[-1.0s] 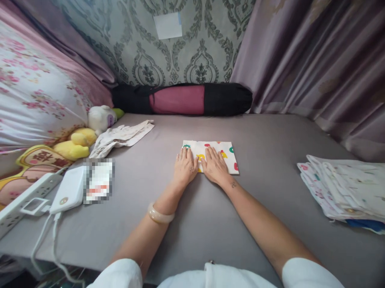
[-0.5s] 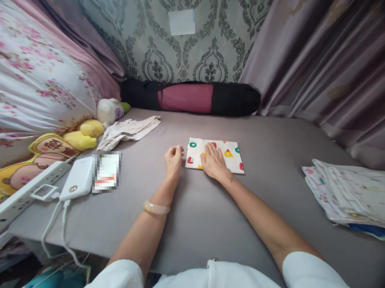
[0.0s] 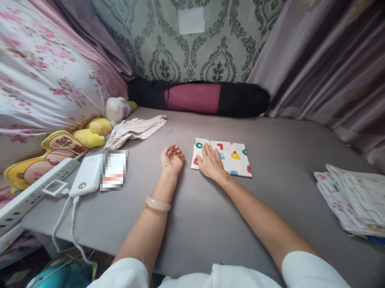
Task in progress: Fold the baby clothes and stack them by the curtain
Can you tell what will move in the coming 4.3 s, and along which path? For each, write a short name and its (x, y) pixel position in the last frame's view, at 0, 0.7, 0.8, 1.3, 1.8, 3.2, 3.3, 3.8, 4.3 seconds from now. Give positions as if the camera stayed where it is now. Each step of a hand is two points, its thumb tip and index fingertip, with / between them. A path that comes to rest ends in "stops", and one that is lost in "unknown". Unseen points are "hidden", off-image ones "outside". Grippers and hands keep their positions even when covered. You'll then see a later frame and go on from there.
left hand: (172, 147)/(174, 146) (174, 146)/(175, 146) (175, 146)/(176, 146) (189, 147)/(190, 147) (205, 162)/(205, 156) (203, 160)/(203, 155) (205, 160)/(203, 154) (215, 167)/(211, 157) (208, 145)/(208, 143)
right hand: (199, 156)/(203, 146) (190, 151)/(195, 142) (192, 148)/(196, 141) (196, 147)/(199, 140) unknown

